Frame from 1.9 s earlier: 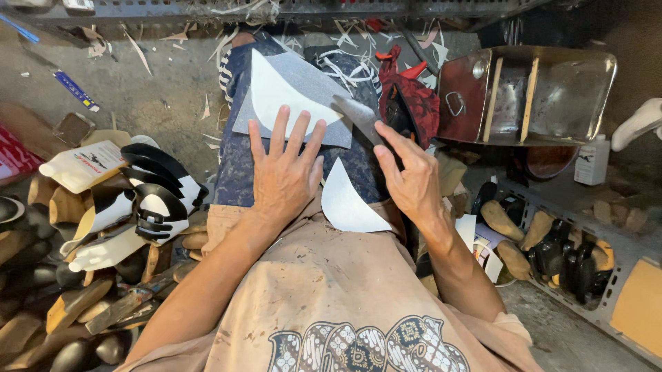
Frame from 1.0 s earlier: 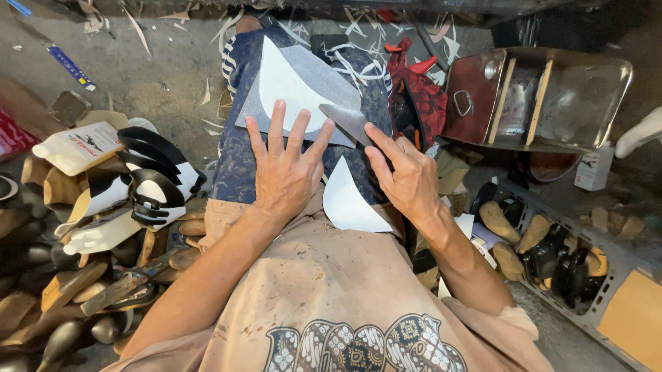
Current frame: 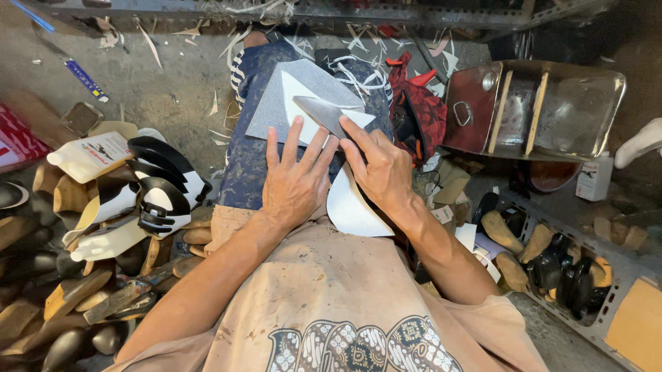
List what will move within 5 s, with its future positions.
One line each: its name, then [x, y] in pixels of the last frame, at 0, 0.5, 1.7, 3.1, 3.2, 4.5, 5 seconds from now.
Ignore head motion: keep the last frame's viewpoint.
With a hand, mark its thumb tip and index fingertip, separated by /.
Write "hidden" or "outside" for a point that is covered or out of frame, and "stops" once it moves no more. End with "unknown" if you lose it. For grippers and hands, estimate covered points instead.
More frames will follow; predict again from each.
steel skiving knife: [329, 117] [323, 114] [457, 128] [360, 144] [363, 146] [348, 126] [347, 126]
white curved wing-shaped piece: [309, 114] [323, 120] hidden hidden hidden hidden hidden
white curved wing-shaped piece: [351, 210] [351, 210] [351, 210] [301, 112] [301, 112] [294, 109] [301, 106]
right hand: [344, 142]/[340, 121] [341, 139]/[334, 117] [459, 152]/[462, 134] [367, 168]/[366, 144] [369, 169]/[369, 146] [358, 153]/[356, 131] [357, 149]/[354, 126]

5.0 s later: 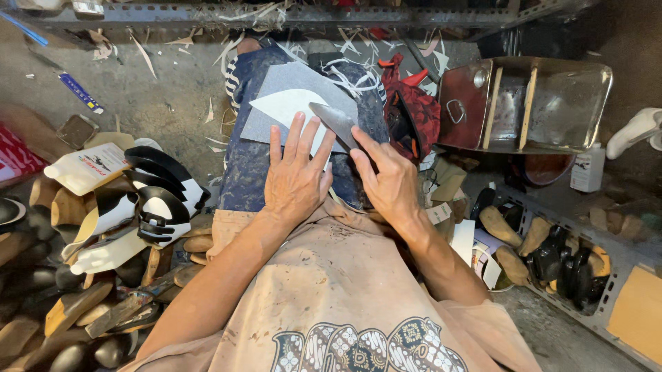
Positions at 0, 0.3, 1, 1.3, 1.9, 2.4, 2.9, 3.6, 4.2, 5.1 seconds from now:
steel skiving knife: [341, 126] [330, 112] [346, 85] [340, 127] [320, 110] [354, 68] [396, 117] [358, 138] [342, 133] [339, 125]
white curved wing-shaped piece: [295, 109] [295, 112] [316, 116] [313, 117] [313, 123] [325, 124] [267, 89] [292, 100] [291, 99] [298, 106]
left hand: [326, 161]/[333, 129] [326, 159]/[333, 132] [327, 163]/[336, 137] [326, 161]/[338, 135] [326, 160]/[332, 139] [324, 163]/[331, 148] [317, 155]/[322, 127] [324, 161]/[330, 131] [318, 158]/[327, 133] [324, 165]/[333, 138]
right hand: [352, 148]/[349, 126] [344, 138]/[341, 115] [353, 115]/[349, 92] [352, 152]/[350, 130] [336, 135]/[331, 114] [365, 99]/[362, 74] [400, 142]/[406, 120] [369, 164]/[368, 141] [356, 159]/[351, 138] [352, 151]/[347, 131]

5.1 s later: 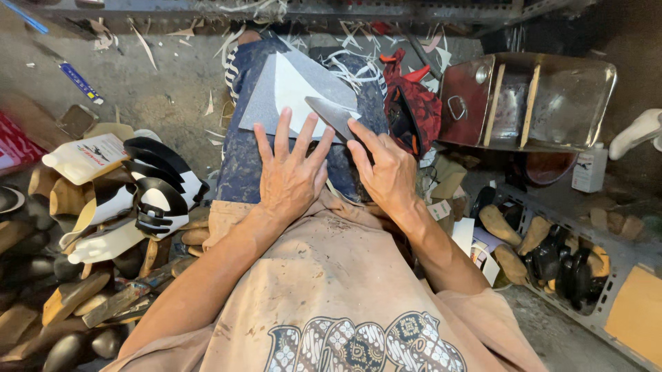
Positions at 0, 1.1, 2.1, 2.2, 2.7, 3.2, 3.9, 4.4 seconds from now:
steel skiving knife: [337, 118] [305, 104] [429, 130] [439, 133] [435, 137] [441, 148] outside outside
white curved wing-shaped piece: [297, 98] [311, 107] outside outside stops
left hand: [322, 158]/[331, 131] [322, 163]/[331, 138] outside outside [225, 65]/[217, 26] outside outside outside
right hand: [350, 144]/[345, 124] [323, 125]/[317, 105] [428, 146]/[419, 135] [436, 149]/[425, 141] [424, 146]/[418, 147] [428, 159]/[426, 156] outside outside

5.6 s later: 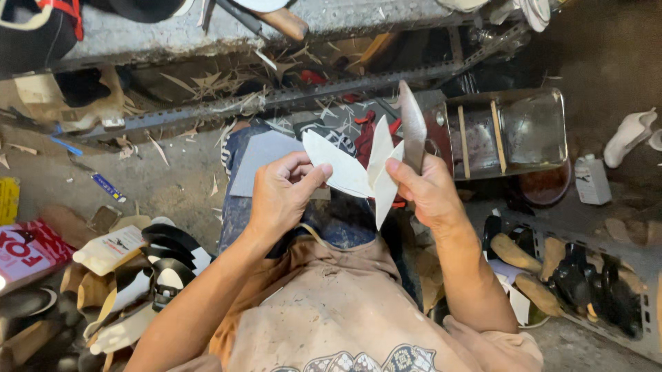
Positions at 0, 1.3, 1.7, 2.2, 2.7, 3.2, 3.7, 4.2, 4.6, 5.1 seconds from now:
steel skiving knife: [414, 132] [381, 193] [387, 175] [362, 172] [316, 190] [313, 187] [300, 179] [287, 172] [298, 167] [301, 180]
white leaf-shaped piece: [337, 165] [348, 262] stops
cream leaf-shaped piece: [381, 155] [349, 238] [274, 184] [273, 175] [270, 173] [268, 172] [268, 170] [265, 171] [277, 177] [275, 172]
cream leaf-shaped piece: [387, 188] [352, 247] [352, 247] [352, 247] [352, 247] [352, 247] [352, 247] [352, 247] [352, 247] hidden
left hand: [328, 169]/[326, 162] [338, 257]/[336, 235] [267, 191]/[264, 173] [302, 210]/[293, 182] [295, 206]/[295, 180] [290, 203]/[294, 179] [289, 202]/[293, 181] stops
right hand: [385, 161]/[389, 164] [358, 217]/[359, 220] [387, 198]/[386, 179] [362, 199]/[366, 174] [329, 211]/[324, 194] [325, 208]/[318, 192] [317, 198]/[309, 184] [304, 190]/[294, 177] [317, 182]/[308, 167] [318, 201]/[310, 185]

